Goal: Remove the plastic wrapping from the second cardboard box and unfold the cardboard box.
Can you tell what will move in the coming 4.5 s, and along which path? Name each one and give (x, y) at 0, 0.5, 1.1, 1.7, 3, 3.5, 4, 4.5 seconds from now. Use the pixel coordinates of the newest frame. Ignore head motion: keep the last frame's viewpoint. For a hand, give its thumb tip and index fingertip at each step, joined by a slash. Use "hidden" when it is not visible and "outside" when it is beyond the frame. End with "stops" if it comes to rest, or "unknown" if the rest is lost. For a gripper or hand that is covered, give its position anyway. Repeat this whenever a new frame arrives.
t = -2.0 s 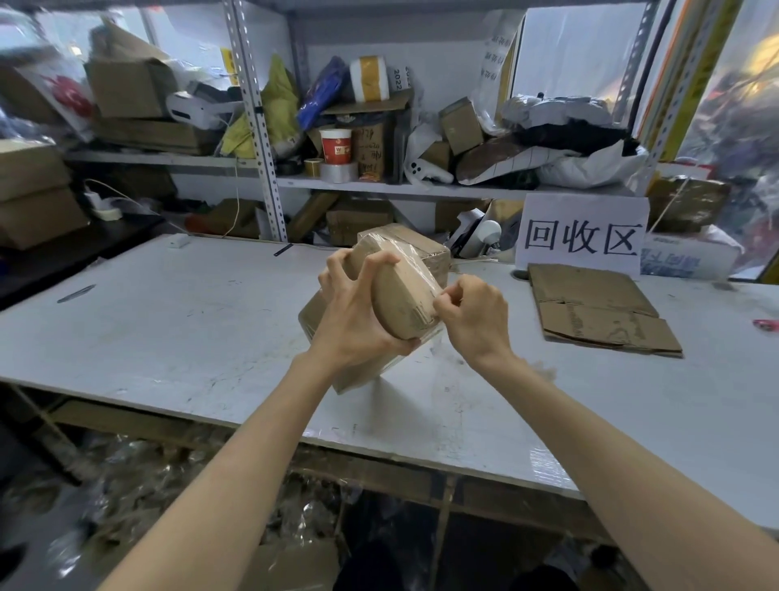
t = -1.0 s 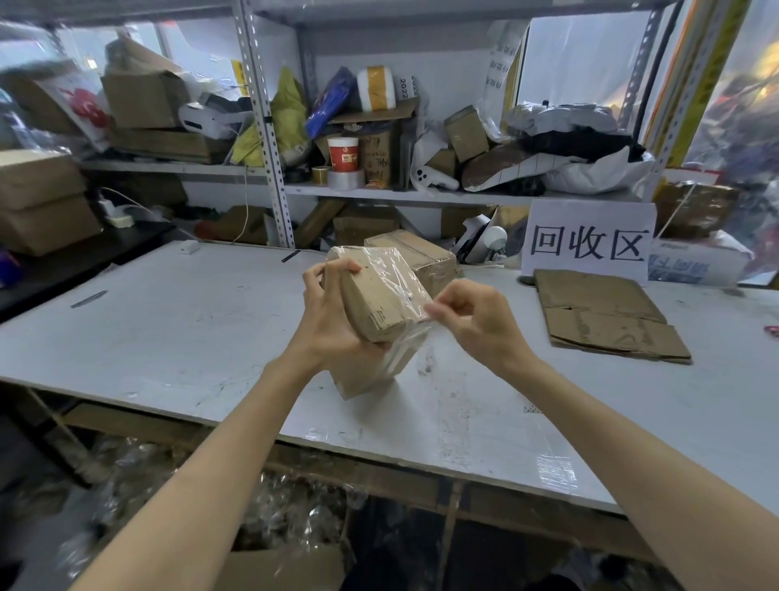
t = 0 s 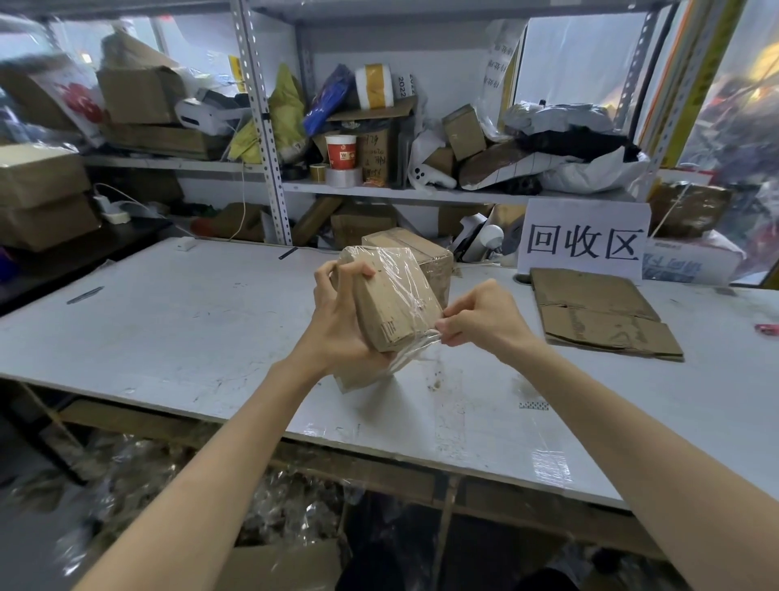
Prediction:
small cardboard box wrapped in clear plastic: (385, 314) (387, 314) (393, 313) (374, 319) (402, 316) (399, 320) stops
left hand: (404, 346)/(370, 271) (406, 342)/(372, 270) (410, 345)/(374, 273) (388, 323)/(340, 266) (430, 314)/(398, 269) (426, 321)/(391, 276) (407, 299)/(384, 268) (421, 335)/(372, 250)
right hand: (439, 326)/(440, 324) (439, 313)/(451, 322) (447, 277)/(453, 295) (462, 298)/(457, 302) (452, 295)/(458, 301) (434, 302)/(443, 304) (438, 298)/(444, 300) (443, 311)/(449, 313)

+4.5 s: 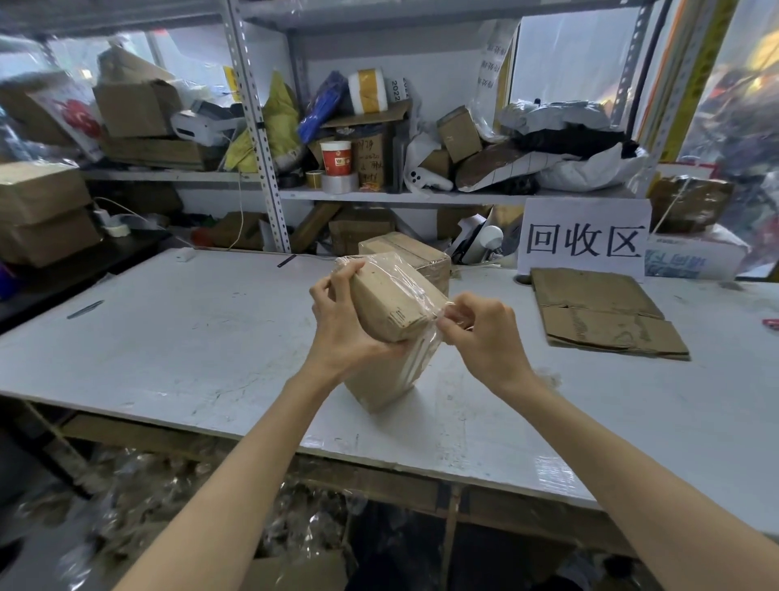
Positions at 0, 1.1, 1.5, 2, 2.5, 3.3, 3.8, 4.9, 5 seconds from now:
small cardboard box wrapped in clear plastic: (388, 328) (392, 326) (391, 327) (379, 329) (381, 331) (384, 329) (390, 331) (398, 352) (396, 352)
left hand: (416, 343)/(364, 258) (423, 357)/(382, 268) (425, 360)/(391, 270) (400, 366)/(357, 278) (407, 330)/(359, 279) (400, 317)/(365, 274) (425, 343)/(388, 247) (433, 320)/(361, 255) (428, 326)/(352, 255)
right hand: (439, 318)/(445, 320) (420, 298)/(432, 290) (452, 299)/(458, 305) (420, 309)/(432, 309) (421, 322)/(434, 313) (414, 334)/(437, 317) (449, 318)/(447, 314) (421, 314)/(458, 298) (433, 315)/(461, 298)

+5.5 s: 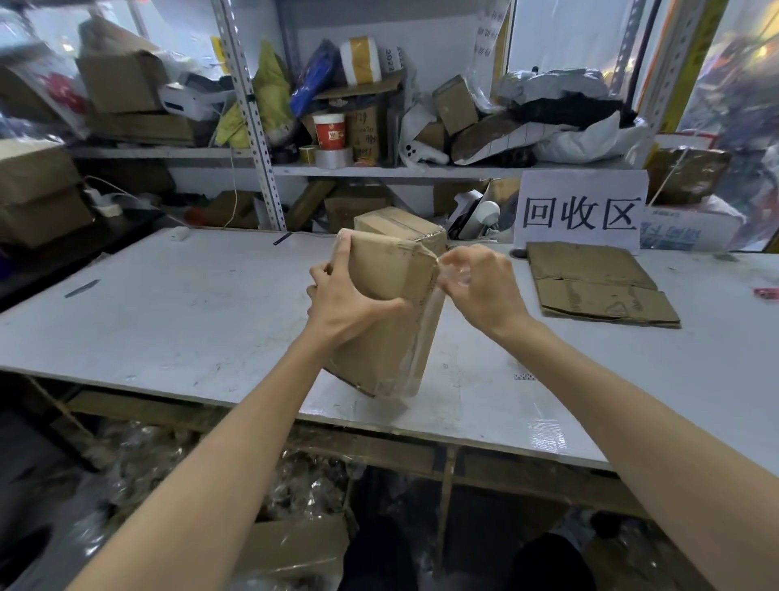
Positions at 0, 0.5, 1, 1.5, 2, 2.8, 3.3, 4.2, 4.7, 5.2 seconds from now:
small cardboard box wrapped in clear plastic: (382, 314) (373, 303) (380, 303) (396, 296) (393, 296) (387, 300) (380, 289) (386, 300) stops
left hand: (411, 299)/(345, 228) (369, 246)/(316, 260) (372, 262)/(342, 241) (384, 270)/(354, 240) (393, 289)/(345, 231) (374, 276)/(371, 240) (354, 255)/(356, 227) (382, 259)/(358, 221) (393, 272)/(359, 244) (408, 284)/(363, 245)
right hand: (442, 275)/(441, 259) (403, 306)/(402, 269) (419, 280)/(420, 265) (434, 297)/(442, 291) (420, 289)/(412, 277) (404, 291)/(412, 281) (411, 274)/(409, 273) (407, 293)/(423, 291) (431, 283)/(451, 258) (402, 258)/(412, 272)

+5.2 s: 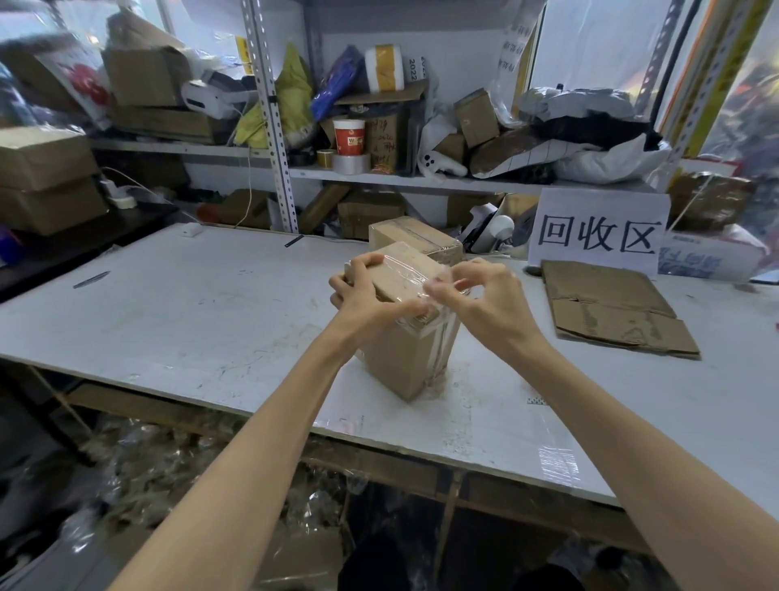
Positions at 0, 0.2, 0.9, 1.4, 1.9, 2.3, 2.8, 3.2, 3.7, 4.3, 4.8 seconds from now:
small cardboard box wrapped in clear plastic: (405, 320) (409, 320) (416, 319) (420, 321) (424, 321) (422, 320) (422, 319) (423, 320) (422, 321) (429, 318) (433, 321)
left hand: (427, 300)/(381, 257) (434, 302)/(391, 254) (446, 328)/(405, 254) (453, 327)/(412, 256) (463, 320)/(412, 253) (452, 318)/(410, 255) (465, 328)/(424, 257) (458, 327)/(419, 258) (460, 315)/(417, 261) (457, 320)/(413, 242) (454, 295)/(424, 249)
right hand: (425, 275)/(433, 289) (418, 287)/(436, 283) (450, 318)/(448, 309) (464, 315)/(460, 318) (465, 321)/(478, 324) (468, 312)/(479, 313) (461, 313)/(468, 312) (471, 306)/(477, 310) (461, 296)/(463, 297) (445, 310)/(471, 304) (476, 297)/(489, 304)

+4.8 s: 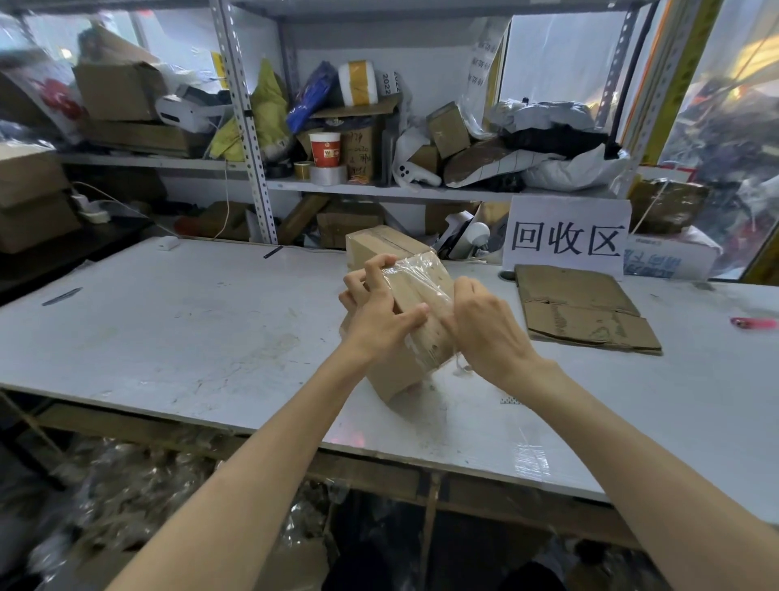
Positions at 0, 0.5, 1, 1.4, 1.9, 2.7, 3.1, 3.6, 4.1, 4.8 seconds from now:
left hand: (423, 301)/(393, 257) (406, 302)/(380, 254) (407, 315)/(376, 257) (397, 300)/(360, 256) (395, 296)/(357, 258) (409, 308)/(371, 262) (403, 313)/(365, 260) (417, 316)/(385, 260) (407, 290)/(361, 250) (413, 315)/(375, 232)
right hand: (443, 302)/(455, 308) (455, 323)/(454, 301) (459, 319)/(464, 323) (458, 308)/(467, 325) (450, 319)/(461, 319) (443, 306)/(444, 319) (416, 308)/(435, 306) (437, 317)/(440, 321) (413, 350)/(413, 316) (443, 259)/(449, 264)

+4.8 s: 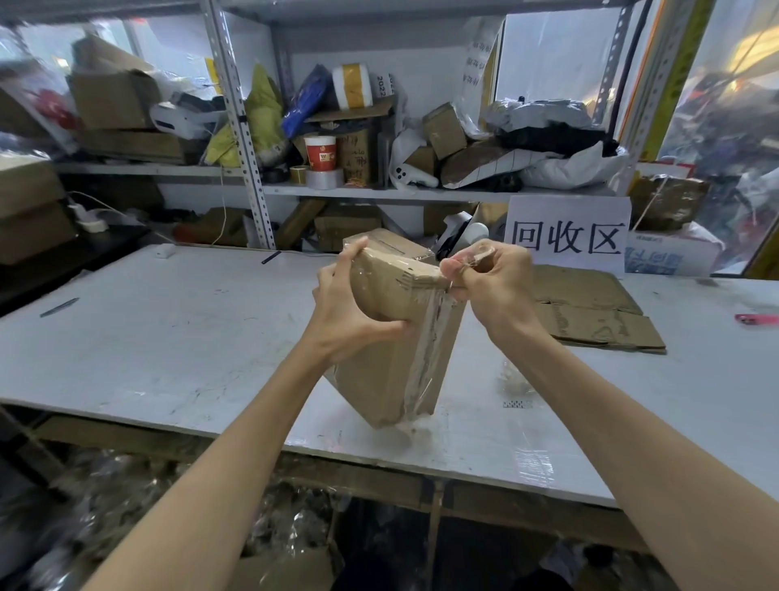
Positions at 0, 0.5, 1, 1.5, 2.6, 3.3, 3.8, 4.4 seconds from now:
small cardboard box wrapped in clear plastic: (394, 335) (386, 348) (384, 341) (381, 344) (384, 358) (378, 342) (384, 341) (378, 343)
left hand: (411, 322)/(371, 237) (401, 329)/(361, 251) (399, 308)/(363, 245) (385, 314)/(365, 256) (393, 342)/(363, 280) (409, 354)/(375, 283) (418, 352)/(380, 279) (403, 347)/(360, 281)
right hand: (441, 264)/(447, 268) (439, 283)/(441, 256) (424, 295)/(407, 275) (389, 286)/(408, 276) (448, 265)/(431, 258) (404, 307)/(414, 293) (434, 307)/(428, 310) (425, 317)/(431, 313)

